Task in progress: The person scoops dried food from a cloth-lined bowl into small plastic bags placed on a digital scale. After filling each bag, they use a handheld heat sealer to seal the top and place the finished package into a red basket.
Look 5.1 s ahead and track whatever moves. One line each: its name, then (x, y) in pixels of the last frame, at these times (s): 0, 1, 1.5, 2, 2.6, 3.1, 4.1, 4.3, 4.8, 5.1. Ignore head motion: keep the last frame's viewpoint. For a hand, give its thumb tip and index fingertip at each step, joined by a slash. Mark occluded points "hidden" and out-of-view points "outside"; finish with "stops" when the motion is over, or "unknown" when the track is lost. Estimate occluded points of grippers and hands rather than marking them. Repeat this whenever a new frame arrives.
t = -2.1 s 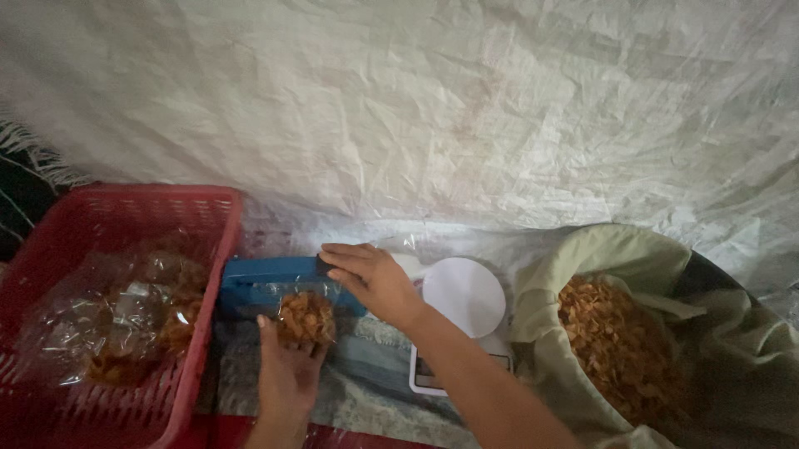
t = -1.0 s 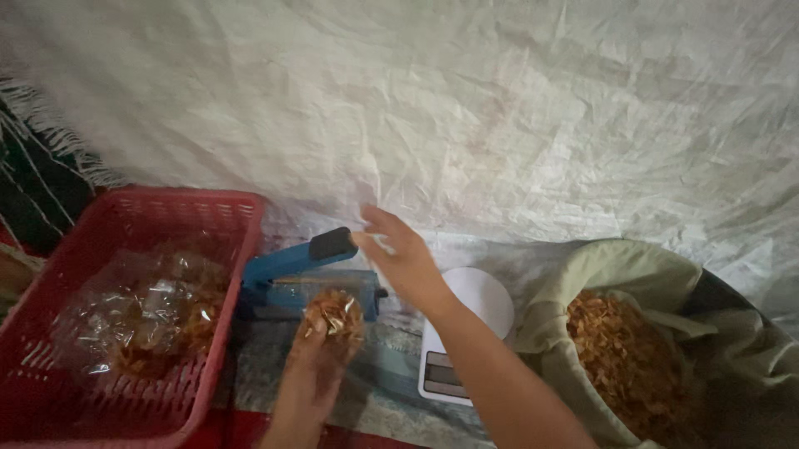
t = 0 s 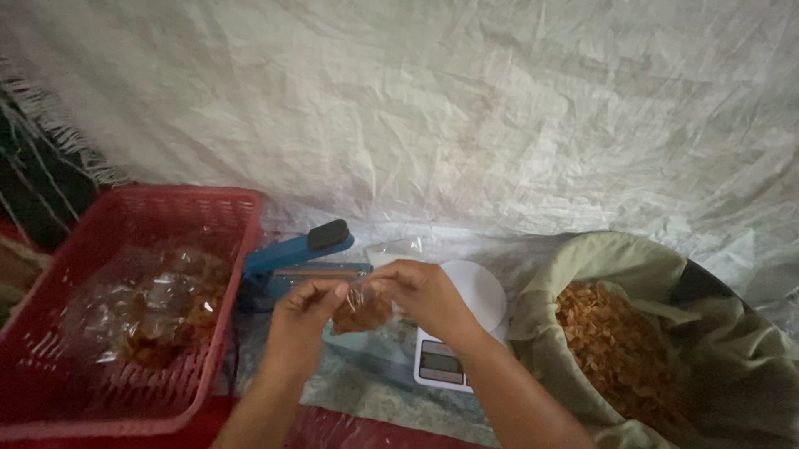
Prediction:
small clear bag filled with dried food: (361, 307) (200, 167) (204, 242) (210, 240) stops
small clear plastic bag: hidden hidden hidden hidden (423, 263) (421, 258) (513, 256) (504, 251) (501, 247) (503, 253)
pile of sealed food packets: (150, 309) (136, 349) (147, 331) stops
left hand: (341, 289)/(347, 286) (171, 313)/(175, 274) (201, 252)/(213, 251) (286, 193)/(284, 185) (412, 263)/(402, 263) (413, 265)/(412, 269) (484, 238)/(482, 251) (476, 233)/(466, 250) (480, 237)/(469, 256) (484, 241)/(474, 252)
right hand: (374, 286)/(370, 283) (208, 141)/(207, 136) (258, 175)/(254, 148) (427, 278)/(419, 274) (439, 270)/(436, 264) (427, 281)/(423, 276) (555, 241)/(550, 238) (545, 241)/(539, 241) (537, 245)/(530, 246) (536, 241)/(529, 242)

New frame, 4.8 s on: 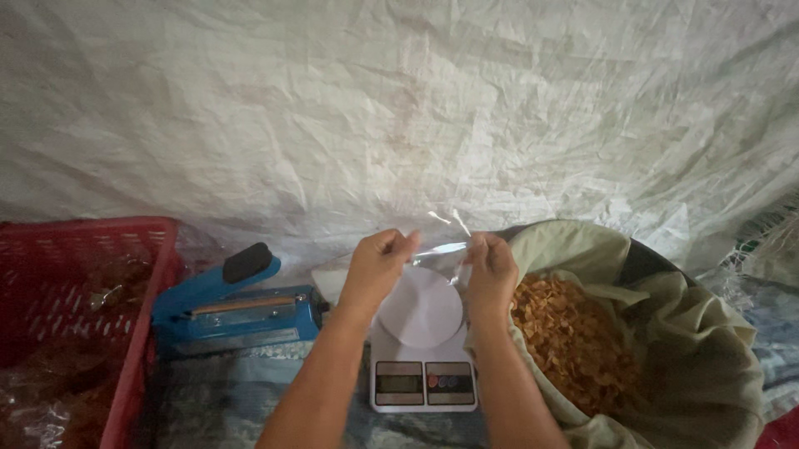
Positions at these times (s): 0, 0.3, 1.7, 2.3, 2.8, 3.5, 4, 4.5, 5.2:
small clear plastic bag: (442, 247) (444, 254) (447, 258) (452, 257) (458, 258) (456, 262) (456, 265) (452, 269) (475, 280)
left hand: (418, 240)/(410, 262) (421, 244)/(413, 257) (421, 260)/(437, 241) (436, 265)/(448, 248) (440, 264)/(450, 248) (438, 265)/(448, 250) (441, 267)/(450, 253) (436, 271)/(447, 256) (464, 286)/(473, 271)
right hand: (478, 240)/(471, 242) (476, 236)/(470, 238) (503, 267)/(489, 247) (545, 314)/(532, 277) (569, 318)/(566, 297) (550, 318)/(535, 292) (540, 345)/(524, 324) (566, 294)/(558, 288) (559, 292)/(549, 285)

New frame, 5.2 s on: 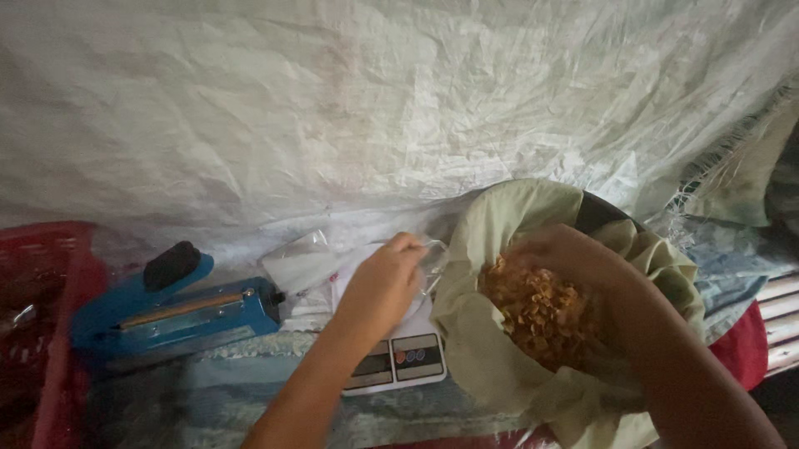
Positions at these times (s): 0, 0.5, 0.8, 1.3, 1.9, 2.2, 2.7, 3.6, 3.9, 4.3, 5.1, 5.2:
small clear plastic bag: (428, 262) (428, 262) (426, 255) (430, 258) (432, 260) (437, 262) (412, 244) (413, 246) stops
left hand: (417, 269)/(425, 252) (432, 280)/(433, 243) (421, 272)/(423, 240) (427, 276)/(429, 240) (429, 280)/(430, 249) (433, 283)/(438, 251) (408, 260)/(410, 226) (411, 264)/(408, 229) stops
right hand: (517, 262)/(507, 256) (445, 261)/(433, 250) (499, 237)/(489, 233) (525, 267)/(521, 256) (515, 264)/(520, 261) (454, 257)/(455, 248) (499, 311)/(473, 288) (519, 268)/(518, 265) (508, 270)/(504, 258) (538, 280)/(530, 270) (538, 293)/(537, 288) (541, 283)/(543, 280)

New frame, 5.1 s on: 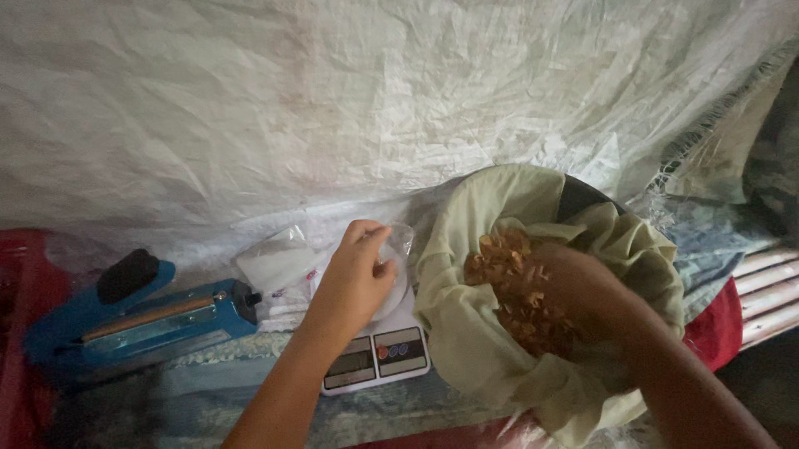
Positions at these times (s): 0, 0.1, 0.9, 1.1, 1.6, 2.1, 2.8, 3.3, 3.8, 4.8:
small clear plastic bag: (396, 246) (396, 248) (395, 246) (395, 247) (394, 245) (394, 247) (393, 247) (394, 248) (399, 250) (413, 258)
left hand: (393, 265)/(388, 229) (394, 265)/(389, 229) (391, 263)/(389, 228) (390, 262)/(389, 228) (387, 263)/(387, 229) (388, 264)/(385, 229) (389, 264)/(387, 229) (388, 266)/(387, 231) (391, 267)/(393, 235) (410, 278)/(407, 242)
right hand: (524, 285)/(523, 280) (527, 275)/(528, 271) (512, 238)/(515, 241) (481, 266)/(486, 263) (516, 247)/(515, 248) (494, 258)/(495, 255) (543, 275)/(527, 269) (468, 284)/(456, 272) (535, 287)/(519, 268) (530, 267)/(522, 258)

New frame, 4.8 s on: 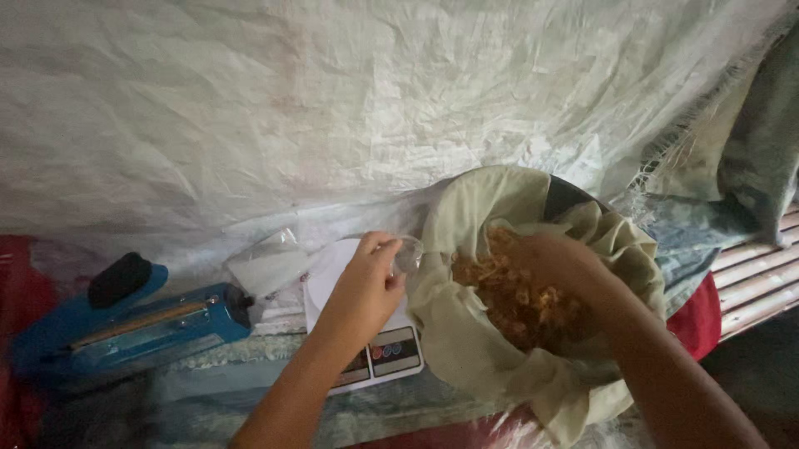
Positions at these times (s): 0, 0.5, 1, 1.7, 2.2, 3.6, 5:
right hand: (519, 265)/(511, 257) (537, 265)/(533, 262) (518, 269)/(514, 261) (506, 285)/(500, 232) (526, 270)/(526, 252) (509, 252)/(506, 250) (552, 334)/(536, 301)

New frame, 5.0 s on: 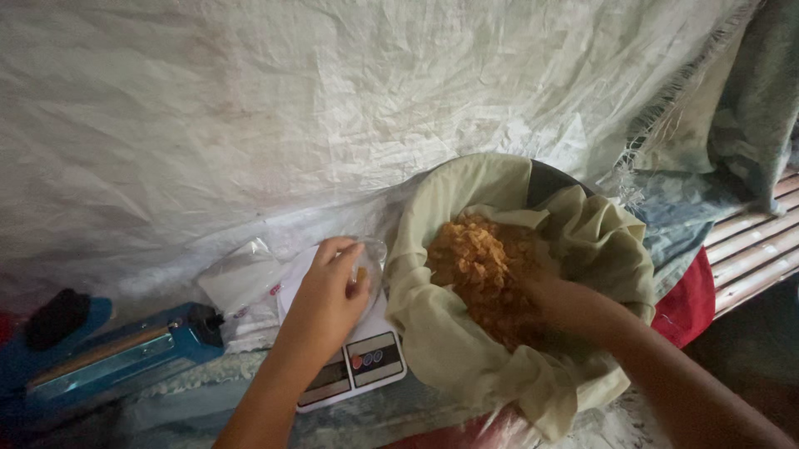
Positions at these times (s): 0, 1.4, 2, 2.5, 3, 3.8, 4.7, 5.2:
small clear plastic bag: (367, 264) (361, 270) (383, 273) (377, 276) (376, 267) (377, 267) stops
left hand: (367, 280)/(362, 247) (362, 286)/(357, 246) (378, 295)/(377, 255) (382, 296)/(384, 263) (374, 290)/(370, 251) (371, 288)/(369, 251) (378, 287)/(374, 253) (384, 292)/(378, 249)
right hand: (531, 330)/(514, 295) (472, 255)/(468, 251) (471, 262)/(473, 256) (404, 269)/(380, 257) (496, 287)/(510, 282) (480, 290)/(482, 273) (509, 287)/(500, 263) (491, 289)/(479, 267)

